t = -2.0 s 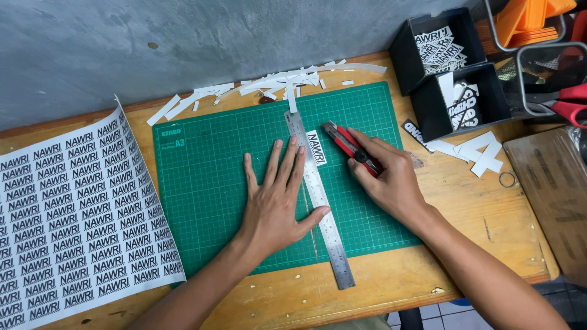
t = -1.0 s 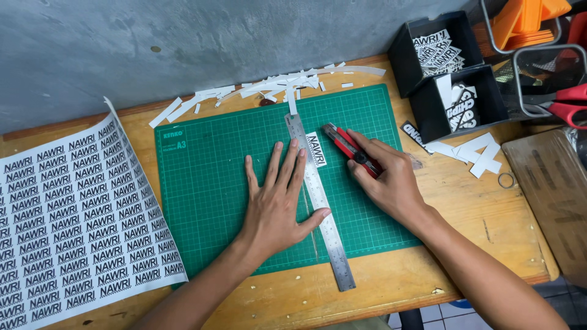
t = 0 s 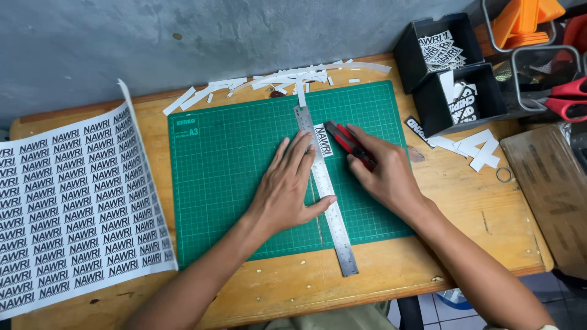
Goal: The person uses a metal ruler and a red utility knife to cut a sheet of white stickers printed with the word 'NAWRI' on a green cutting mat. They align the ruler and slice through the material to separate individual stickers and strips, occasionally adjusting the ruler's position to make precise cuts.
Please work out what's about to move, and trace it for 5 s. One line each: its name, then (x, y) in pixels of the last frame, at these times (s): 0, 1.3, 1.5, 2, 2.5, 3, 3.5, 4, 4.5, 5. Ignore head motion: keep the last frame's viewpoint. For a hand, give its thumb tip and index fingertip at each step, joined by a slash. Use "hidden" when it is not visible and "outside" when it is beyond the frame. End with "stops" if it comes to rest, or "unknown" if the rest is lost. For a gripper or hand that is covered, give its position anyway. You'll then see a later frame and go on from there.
metal ruler: (326, 191) (326, 190) (326, 188) (326, 189) (326, 191) (330, 191) (330, 191) (330, 191) (320, 198) (315, 202)
red utility knife: (349, 146) (328, 144) (336, 169) (365, 157) (359, 159) (414, 134) (473, 100) (405, 133) (358, 166) (354, 156)
single NAWRI sticker: (323, 140) (323, 140) (323, 140) (323, 140) (323, 133) (379, 90) (437, 49) hidden hidden hidden
left hand: (336, 199)/(316, 150) (331, 202)/(316, 157) (332, 201)/(316, 156) (332, 201)/(318, 146) (332, 199)/(328, 140) (360, 162)/(383, 103) (413, 114)/(447, 54) (373, 122)/(356, 127) (333, 188)/(300, 134) (318, 193)/(306, 165)
right hand: (350, 157)/(348, 125) (338, 160)/(326, 131) (349, 191)/(336, 161) (366, 170)/(357, 138) (357, 169)/(346, 140) (404, 147)/(407, 111) (471, 116)/(483, 79) (397, 150)/(402, 114) (361, 174)/(352, 152) (359, 163)/(352, 146)

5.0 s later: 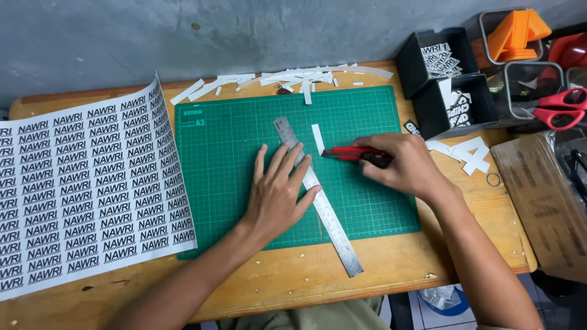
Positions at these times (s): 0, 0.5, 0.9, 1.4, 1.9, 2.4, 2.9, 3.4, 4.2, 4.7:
red utility knife: (358, 154) (360, 151) (362, 129) (340, 107) (339, 103) (366, 132) (302, 156) (187, 161) (310, 169) (312, 169)
large NAWRI sticker sheet: (83, 191) (83, 191) (83, 191) (83, 191) (83, 191) (83, 191) (83, 191) (96, 187) (185, 203) (199, 200)
white paper offcut strip: (318, 139) (319, 139) (303, 77) stops
white paper offcut strip: (307, 92) (307, 92) (307, 92) (307, 92) (286, 86) stops
left hand: (321, 188)/(310, 160) (319, 185)/(310, 160) (319, 185)/(312, 159) (321, 185)/(313, 159) (322, 186)/(314, 160) (331, 192)/(325, 163) (340, 236)/(308, 233) (274, 283)/(259, 268) (263, 213)/(245, 159) (290, 219)/(268, 154)
right hand: (362, 160)/(356, 144) (367, 158)/(353, 142) (365, 139)/(361, 122) (342, 120)/(341, 102) (342, 120)/(347, 100) (367, 147)/(371, 137) (290, 167)/(305, 174) (179, 176)/(202, 176) (306, 182)/(314, 161) (322, 184)/(324, 149)

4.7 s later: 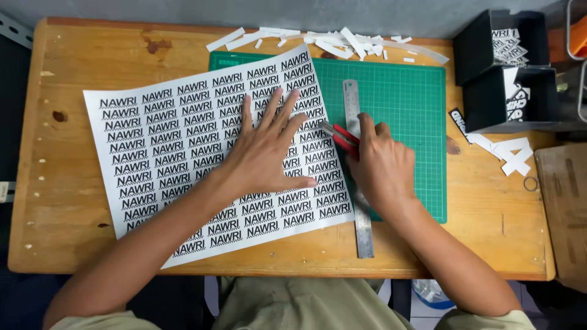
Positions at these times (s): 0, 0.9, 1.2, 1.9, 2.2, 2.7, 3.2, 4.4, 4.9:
metal ruler: (358, 169) (357, 170) (370, 165) (318, 150) (301, 145) (289, 133) (288, 137) (285, 136) (284, 137)
red utility knife: (345, 140) (337, 147) (359, 129) (321, 103) (307, 99) (325, 113) (322, 116) (311, 120) (314, 124)
large NAWRI sticker sheet: (220, 156) (223, 154) (224, 153) (235, 156) (237, 155) (220, 149) (225, 160) (231, 170) (230, 170)
left hand: (319, 187)/(305, 116) (321, 190)/(313, 102) (321, 190)/(310, 102) (323, 186)/(279, 89) (317, 172)/(280, 86) (312, 158)/(274, 84) (302, 147)/(270, 93) (294, 146)/(263, 87) (293, 146)/(263, 86)
right hand: (352, 158)/(361, 121) (343, 163)/(361, 110) (365, 145)/(364, 112) (317, 117)/(311, 89) (300, 112)/(296, 89) (320, 126)/(323, 107) (320, 129)/(320, 113) (324, 133)/(309, 109) (317, 133)/(309, 116)

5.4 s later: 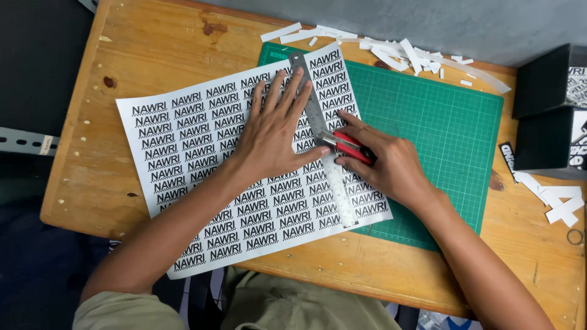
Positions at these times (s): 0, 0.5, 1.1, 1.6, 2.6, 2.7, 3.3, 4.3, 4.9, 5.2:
left hand: (330, 151)/(309, 85) (326, 154)/(309, 82) (321, 154)/(308, 82) stops
right hand: (338, 161)/(338, 132) (341, 176)/(336, 131) stops

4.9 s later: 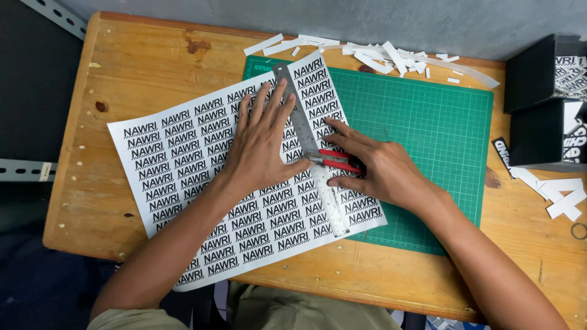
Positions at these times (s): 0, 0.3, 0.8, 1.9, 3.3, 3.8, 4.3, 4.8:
red utility knife: (338, 160) (338, 161) (338, 161) (337, 161) (335, 160) (337, 159) (334, 75) (304, 76)
left hand: (312, 163)/(293, 95) (312, 163)/(293, 93) (312, 163)/(293, 93) (310, 163)/(292, 95) (317, 169)/(301, 113) (313, 159)/(298, 117) (317, 152)/(295, 108) (314, 155)/(292, 94)
right hand: (330, 184)/(326, 134) (330, 184)/(327, 135) (330, 184)/(326, 136) (331, 185)/(326, 136) (327, 186)/(328, 121) (327, 188)/(328, 121) (332, 95)/(336, 72) (310, 96)/(304, 66)

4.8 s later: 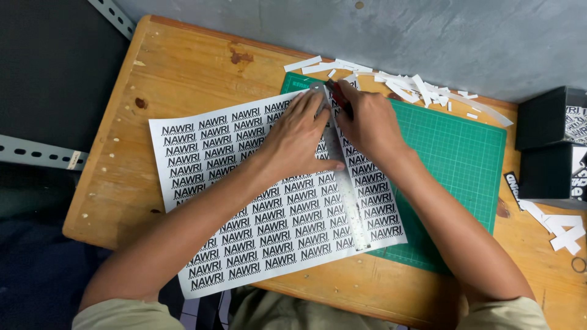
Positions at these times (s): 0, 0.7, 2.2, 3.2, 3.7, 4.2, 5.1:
red utility knife: (338, 96) (334, 91) (339, 124) (351, 169) stops
large NAWRI sticker sheet: (277, 185) (276, 184) (274, 183) (268, 184) stops
left hand: (343, 170)/(328, 112) (342, 170)/(330, 111) (344, 175)/(322, 114) (347, 172)/(327, 115) (353, 208)/(333, 127) (357, 220)/(336, 142) (356, 220)/(338, 142)
right hand: (341, 115)/(339, 87) (341, 107)/(335, 83) (352, 149)/(343, 121) (366, 198)/(353, 164) (353, 199)/(356, 159) (365, 197)/(355, 159) (366, 196)/(355, 163)

